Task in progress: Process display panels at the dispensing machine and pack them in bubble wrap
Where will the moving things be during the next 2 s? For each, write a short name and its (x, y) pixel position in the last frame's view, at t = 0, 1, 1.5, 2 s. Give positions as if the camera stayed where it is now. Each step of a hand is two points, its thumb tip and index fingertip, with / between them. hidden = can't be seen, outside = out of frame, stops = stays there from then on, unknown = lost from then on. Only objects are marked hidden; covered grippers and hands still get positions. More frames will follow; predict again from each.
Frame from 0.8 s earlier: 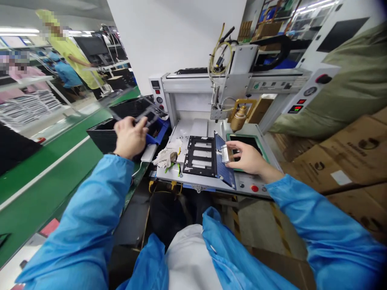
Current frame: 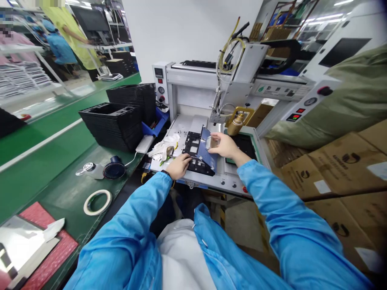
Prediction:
blue plate with metal handle: (207, 148) (202, 152) (198, 154) (198, 154)
left hand: (189, 164)/(194, 159) (100, 241)/(98, 233) (56, 243)/(27, 260) unknown

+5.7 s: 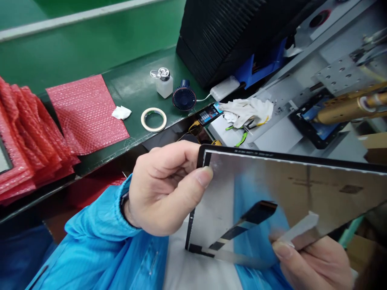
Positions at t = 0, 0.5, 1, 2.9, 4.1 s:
display panel with ribbon cable: (272, 205) (276, 206) (252, 204) (295, 163) (287, 145)
left hand: (225, 172)/(215, 172) (221, 181)/(212, 174) (224, 167)/(214, 160) (206, 200)/(252, 158) (243, 172)/(238, 173)
right hand: (273, 235)/(265, 237) (270, 236)/(265, 239) (263, 236)/(261, 239) (310, 208)/(301, 219) (298, 207)/(294, 216)

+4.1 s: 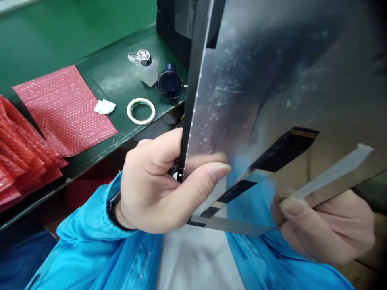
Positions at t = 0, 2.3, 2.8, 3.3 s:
display panel with ribbon cable: (281, 129) hidden hidden (90, 120)

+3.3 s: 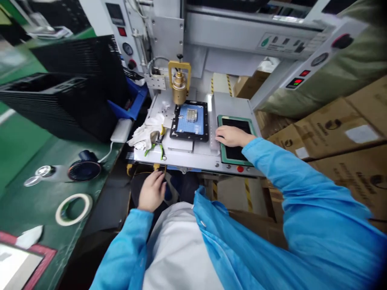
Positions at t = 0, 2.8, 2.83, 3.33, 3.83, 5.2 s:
black plastic frame: (45, 83) (220, 130) (222, 130) (308, 163) (345, 138) (81, 205)
right hand: (216, 139)/(217, 139) (244, 154)/(249, 141) (248, 154)/(255, 140) (272, 168)/(282, 165) (269, 161)/(298, 150) unknown

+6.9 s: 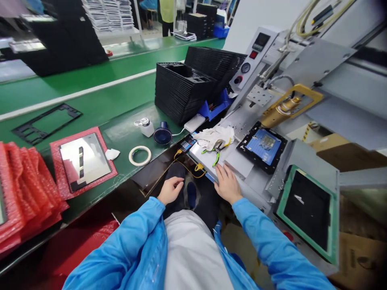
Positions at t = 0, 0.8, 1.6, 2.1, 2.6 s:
left hand: (182, 182)/(184, 180) (191, 153)/(194, 144) (188, 153)/(192, 144) (186, 153)/(186, 143) (179, 170)/(180, 157)
right hand: (216, 181)/(215, 167) (213, 183)/(215, 168) (209, 184)/(211, 169) (205, 183)/(208, 167) (205, 183)/(208, 168)

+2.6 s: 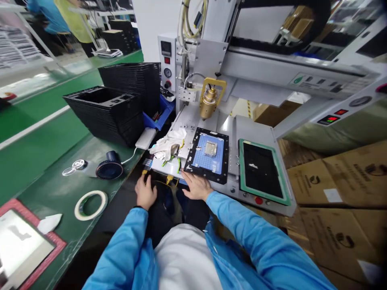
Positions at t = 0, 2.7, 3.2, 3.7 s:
blue plate with metal handle: (209, 152) hidden (251, 187) (257, 189)
black plastic frame: (102, 97) (101, 97) (97, 76) (144, 80)
left hand: (158, 188)/(154, 175) (129, 101)/(120, 102) (132, 105)/(122, 89) (170, 142)/(172, 125)

